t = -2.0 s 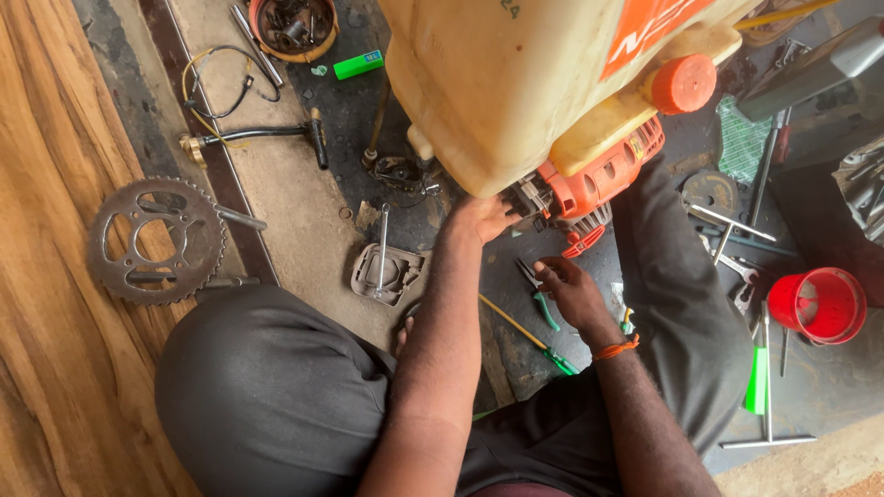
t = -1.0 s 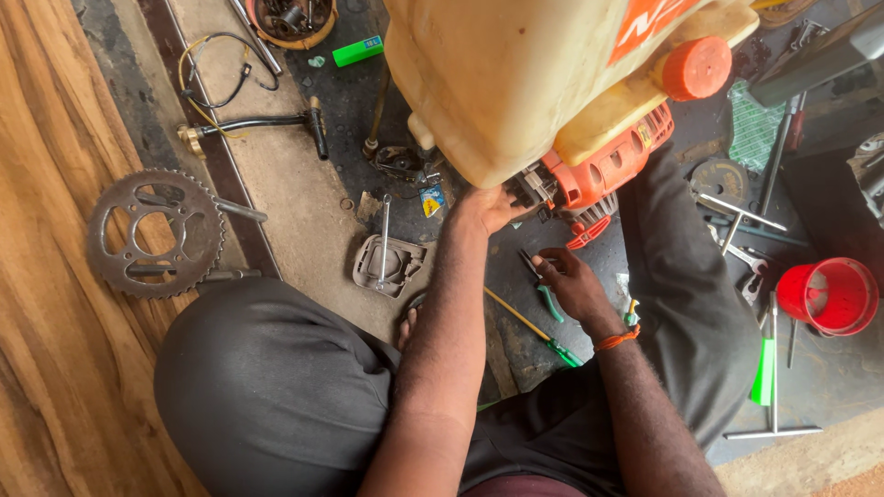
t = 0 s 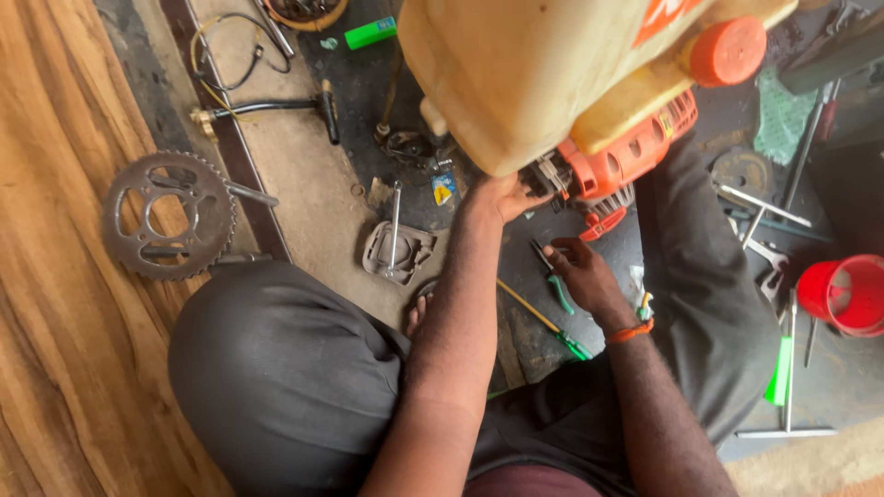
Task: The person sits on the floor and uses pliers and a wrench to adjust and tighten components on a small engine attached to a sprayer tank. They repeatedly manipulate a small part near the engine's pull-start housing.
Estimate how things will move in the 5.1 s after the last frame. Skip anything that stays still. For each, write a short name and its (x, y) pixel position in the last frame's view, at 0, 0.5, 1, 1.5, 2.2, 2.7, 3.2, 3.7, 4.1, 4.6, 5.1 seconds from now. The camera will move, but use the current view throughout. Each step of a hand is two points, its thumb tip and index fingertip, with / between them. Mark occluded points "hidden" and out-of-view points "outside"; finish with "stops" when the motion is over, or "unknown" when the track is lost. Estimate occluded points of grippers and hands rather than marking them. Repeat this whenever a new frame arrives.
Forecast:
cream and orange backpack sprayer with engine: (552, 76) (552, 76) (552, 76) (552, 76) (552, 76) (552, 76) (552, 76) (552, 76) (552, 76) (578, 36) (507, 9)
left hand: (521, 141)/(538, 145) (526, 133)/(537, 132) (522, 136)/(533, 137) (518, 141)/(535, 148) (515, 140)/(531, 145) (522, 121)/(541, 118) (522, 127)/(540, 130) (507, 138)/(524, 143) (412, 152)/(452, 161) (457, 118)/(414, 123) (504, 153)/(504, 147)
right hand: (548, 251)/(556, 247) (544, 252)/(551, 247) (545, 251)/(553, 247) (544, 250)/(553, 245) (540, 250)/(552, 243) (542, 250)/(551, 244) (541, 253)/(552, 246) (540, 254)/(550, 249) (613, 233)/(616, 241) (648, 165)/(655, 136) (595, 204)/(617, 206)

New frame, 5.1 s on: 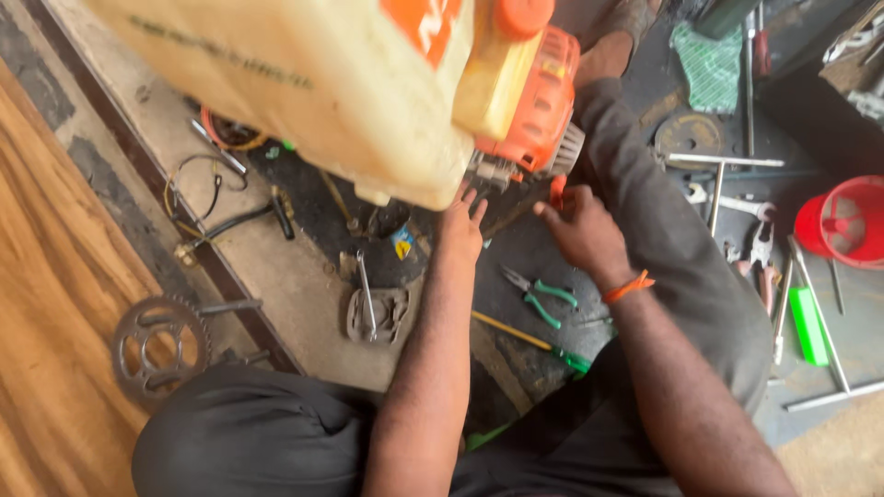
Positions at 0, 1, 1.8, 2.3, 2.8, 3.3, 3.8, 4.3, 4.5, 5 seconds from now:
left hand: (457, 185)/(460, 179) (453, 170)/(474, 165) stops
right hand: (539, 210)/(569, 203) (530, 231)/(548, 229) (529, 236)/(549, 223) stops

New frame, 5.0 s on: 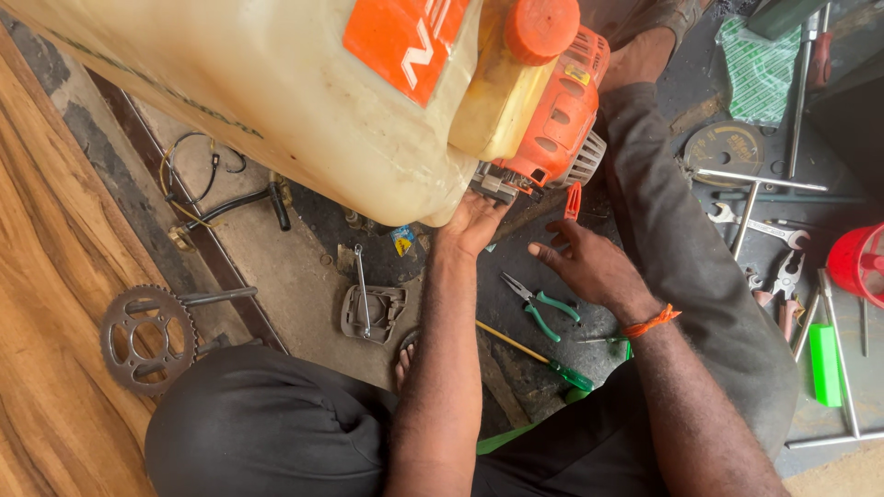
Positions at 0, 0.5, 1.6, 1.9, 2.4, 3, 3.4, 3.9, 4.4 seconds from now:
left hand: (457, 165)/(483, 158) (456, 165)/(480, 159) (484, 169)/(506, 160) (489, 146)/(508, 131) (515, 149)/(521, 140) (512, 182)/(517, 163) (475, 165)/(490, 152) (468, 169)/(482, 157) (466, 185)/(488, 175)
right hand: (530, 249)/(552, 231) (533, 247)/(553, 227) (559, 260)/(581, 236) (635, 235)/(650, 219) (673, 257)/(715, 255) (690, 297)/(738, 286) (687, 294)/(727, 282) (696, 303)/(737, 287) (708, 298)/(742, 289)

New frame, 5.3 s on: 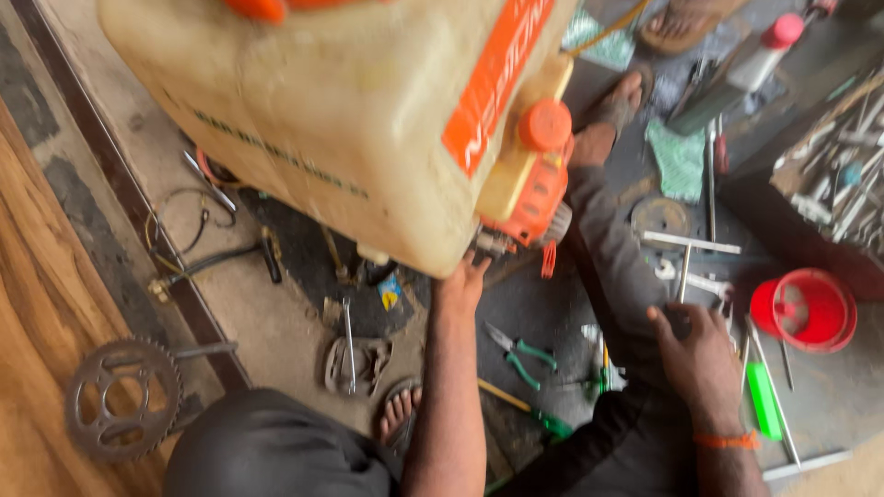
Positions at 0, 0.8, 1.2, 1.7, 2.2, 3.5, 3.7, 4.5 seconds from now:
left hand: (446, 238)/(452, 230) (465, 232)/(468, 223) (454, 227)/(467, 214) (453, 227)/(469, 217) (459, 229)/(467, 222) (471, 224)/(467, 217) (472, 224)/(466, 217) (459, 226)/(463, 219)

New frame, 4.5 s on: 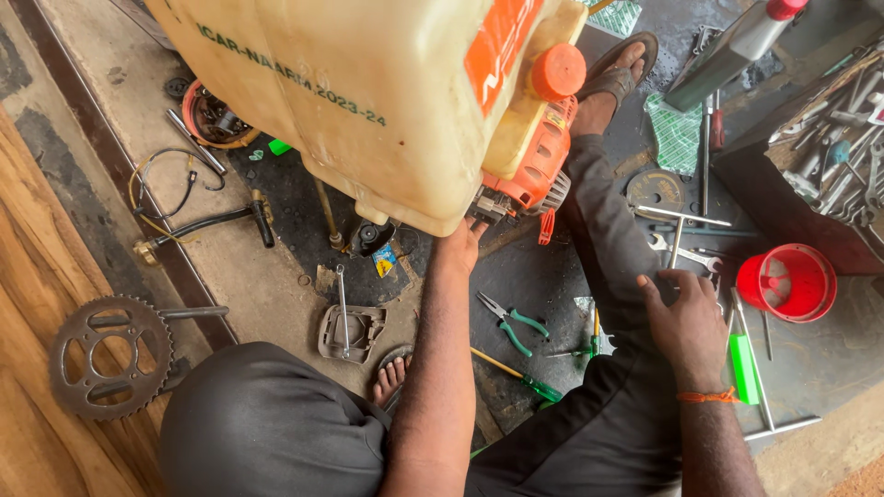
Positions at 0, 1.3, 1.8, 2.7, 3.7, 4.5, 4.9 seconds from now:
left hand: (455, 195)/(458, 189) (447, 193)/(455, 190) (457, 197)/(460, 196) (464, 189)/(464, 187) (458, 189)/(464, 186) (444, 195)/(456, 193) (438, 198)/(451, 195)

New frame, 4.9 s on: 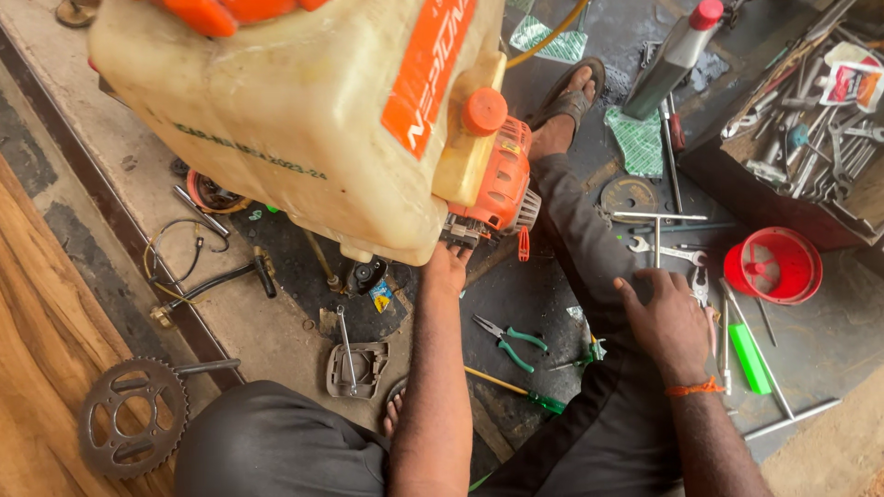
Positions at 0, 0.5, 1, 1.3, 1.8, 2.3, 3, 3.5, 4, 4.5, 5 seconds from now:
right hand: (617, 283)/(642, 275) (616, 280)/(641, 272) (616, 280)/(642, 271) (618, 279)/(643, 271) (617, 278)/(643, 271) (618, 281)/(643, 274) (604, 274)/(636, 264) (525, 263)/(542, 253) stops

